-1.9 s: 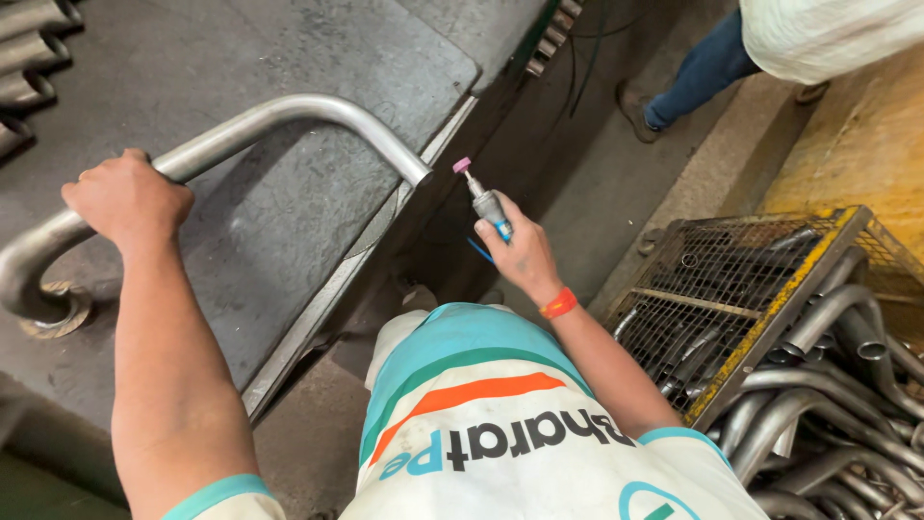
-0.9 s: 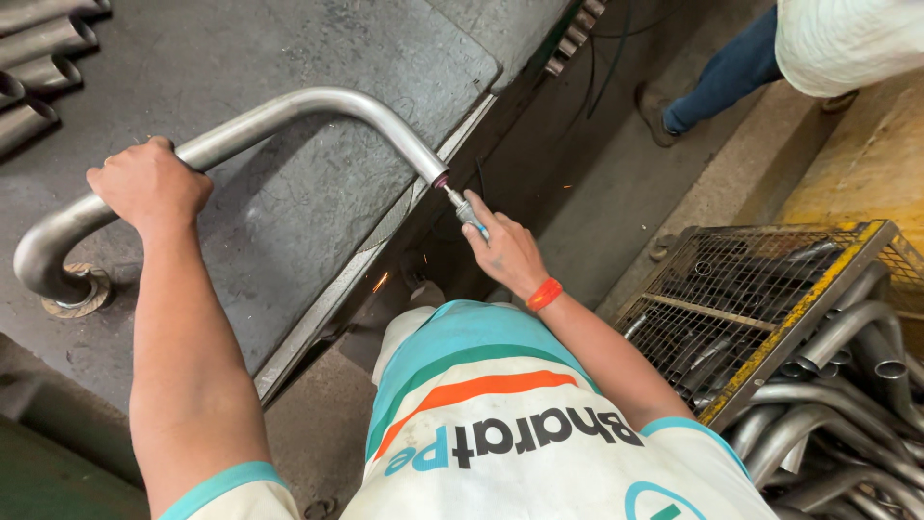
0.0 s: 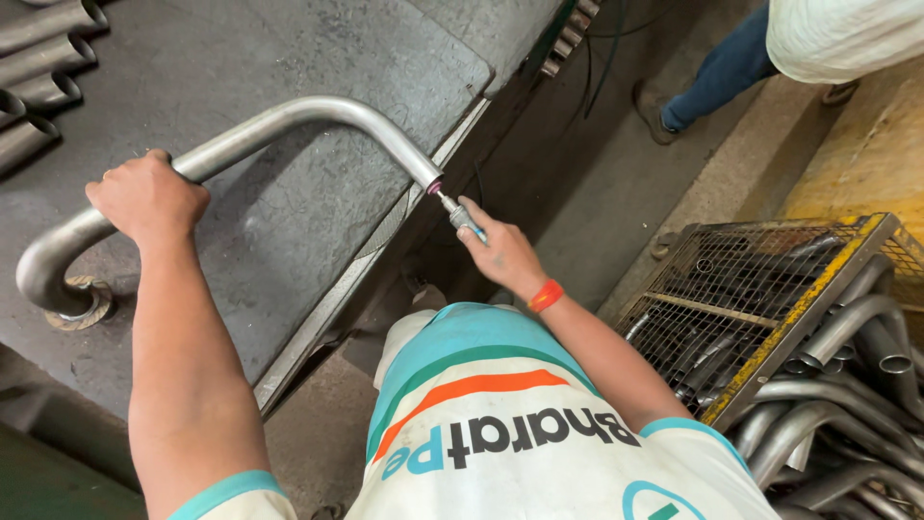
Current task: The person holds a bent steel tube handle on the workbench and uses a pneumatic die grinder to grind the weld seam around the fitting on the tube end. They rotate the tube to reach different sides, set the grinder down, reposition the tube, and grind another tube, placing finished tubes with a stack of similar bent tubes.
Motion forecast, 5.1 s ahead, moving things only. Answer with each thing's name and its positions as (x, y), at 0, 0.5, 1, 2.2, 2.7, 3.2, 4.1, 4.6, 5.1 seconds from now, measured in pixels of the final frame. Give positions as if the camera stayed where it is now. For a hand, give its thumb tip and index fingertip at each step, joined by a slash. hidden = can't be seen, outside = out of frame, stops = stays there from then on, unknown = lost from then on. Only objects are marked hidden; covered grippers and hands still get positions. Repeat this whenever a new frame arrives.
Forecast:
pneumatic die grinder with pink stone: (462, 220) (464, 217) (460, 211) (479, 208) (463, 216) (466, 211) (456, 230) (478, 203) (461, 215)
right hand: (464, 229)/(465, 193) (464, 228)/(466, 194) (463, 226)/(465, 191) (476, 225)/(480, 188) (463, 227)/(464, 190) (464, 222)/(467, 188) (459, 244)/(453, 204) (476, 213)/(480, 182) (463, 227)/(462, 188)

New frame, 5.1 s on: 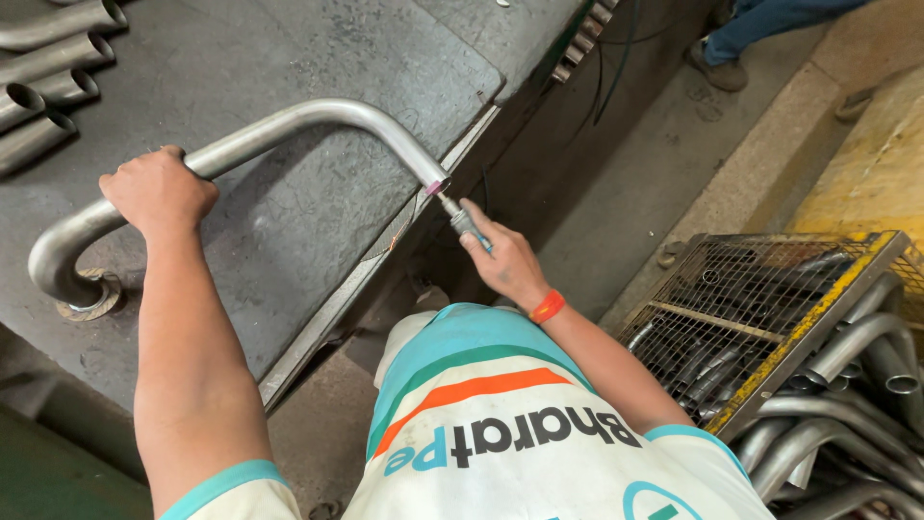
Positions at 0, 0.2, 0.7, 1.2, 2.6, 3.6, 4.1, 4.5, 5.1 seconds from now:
bent steel tube with flange: (224, 152) (224, 153) (222, 152) (225, 153) (199, 149) (203, 142) (425, 213) (773, 368) outside
pneumatic die grinder with pink stone: (465, 225) (481, 211) (471, 222) (460, 235) (479, 160) (342, 27) stops
left hand: (187, 183)/(182, 171) (187, 183)/(183, 171) (187, 181)/(183, 167) (190, 182)/(184, 168) (179, 181)/(163, 172) (170, 183)/(146, 157) unknown
right hand: (467, 238)/(467, 200) (480, 224)/(484, 191) (471, 233)/(472, 196) (465, 243)/(464, 208) (454, 164)/(476, 132) (392, 196)/(398, 142) (535, 283)/(532, 269) (720, 485)/(710, 455) outside

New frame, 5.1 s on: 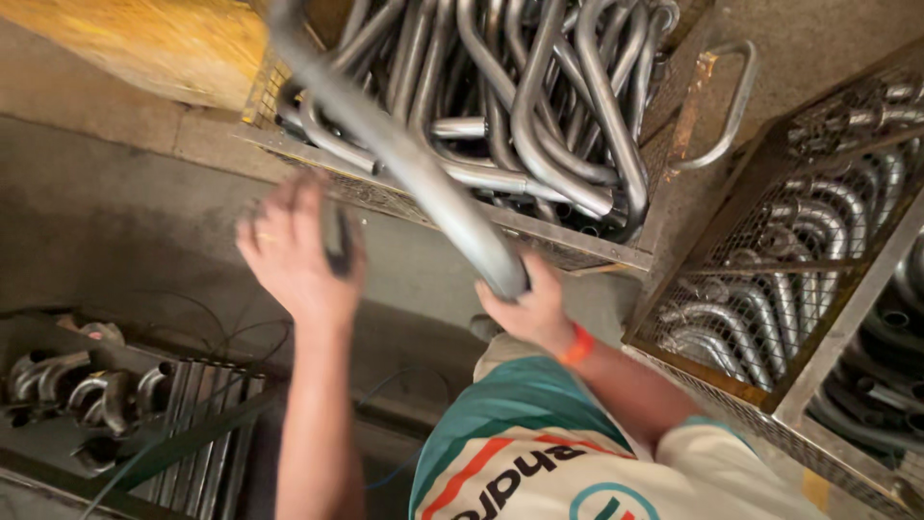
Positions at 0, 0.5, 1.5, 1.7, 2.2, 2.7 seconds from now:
bent steel tube with flange: (387, 142) (404, 33) (358, 30) hidden hidden hidden
left hand: (345, 213)/(321, 182) (391, 425)/(373, 410) (377, 424)/(368, 411) (372, 424)/(349, 408) outside outside
right hand: (484, 283)/(506, 248) (396, 113)/(391, 73) (370, 164)/(367, 119) (342, 269)/(331, 225) (310, 442)/(274, 430) outside

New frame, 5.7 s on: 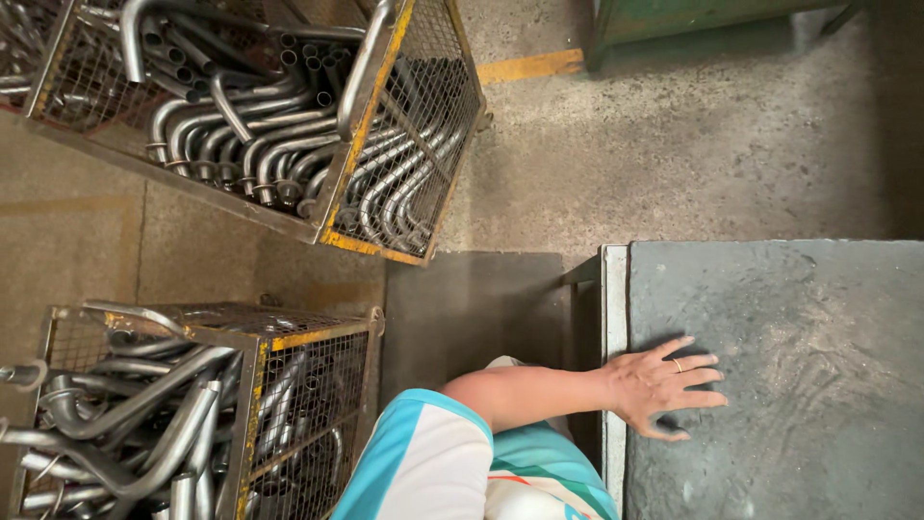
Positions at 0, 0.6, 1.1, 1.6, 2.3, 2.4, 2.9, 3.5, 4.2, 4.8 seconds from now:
bent steel tube with flange: outside outside outside outside outside outside outside outside outside (811, 514)
left hand: (683, 439)/(726, 401) (677, 442)/(719, 403) (655, 461)/(709, 432) outside outside outside outside outside outside (686, 348)/(685, 353)

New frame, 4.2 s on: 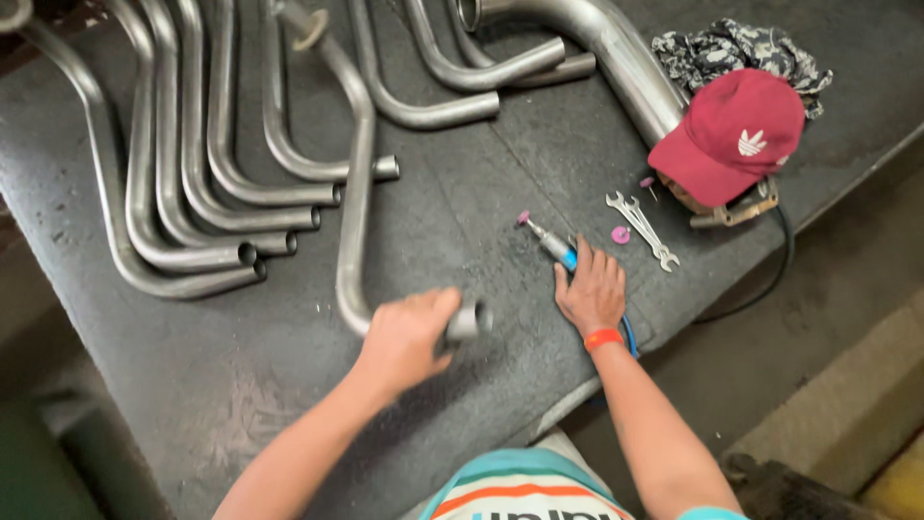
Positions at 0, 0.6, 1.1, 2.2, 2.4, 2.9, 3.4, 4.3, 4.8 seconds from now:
pneumatic die grinder with pink stone: (560, 250) (566, 292) (553, 305) outside outside outside outside outside outside
bent steel tube with flange: (358, 181) (363, 335) (368, 330) (401, 328) (411, 358) (425, 396) (418, 386) (385, 408) (386, 391)
left hand: (447, 348)/(446, 310) outside (367, 361)/(344, 317) (371, 368)/(372, 350) (398, 397)/(384, 386) (407, 452)/(408, 450) (401, 427)/(401, 419) (417, 423)/(417, 407) (418, 409)/(416, 391)
right hand: (558, 267)/(582, 236) (565, 308)/(590, 276) (556, 327)/(577, 294) outside outside outside outside outside outside

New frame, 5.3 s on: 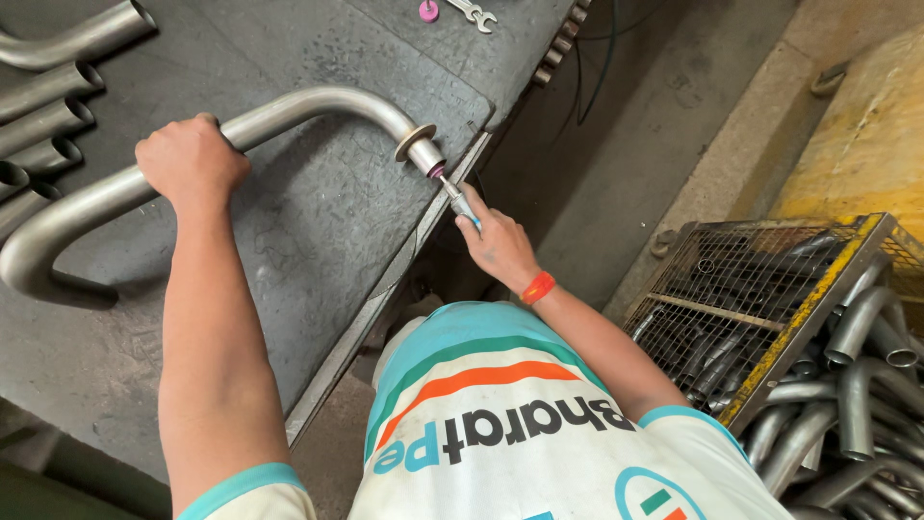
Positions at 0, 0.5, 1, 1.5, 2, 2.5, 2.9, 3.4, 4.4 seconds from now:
pneumatic die grinder with pink stone: (465, 208) (465, 201) (468, 200) (466, 203) (467, 204) (466, 206) (467, 207) (470, 208) (483, 190)
right hand: (461, 218)/(464, 180) (462, 216)/(466, 178) (463, 213)/(471, 179) (464, 211)/(468, 177) (465, 213)/(469, 178) (464, 218)/(468, 183) (467, 215)/(469, 181) (468, 220)/(472, 183) (479, 199)/(483, 166)

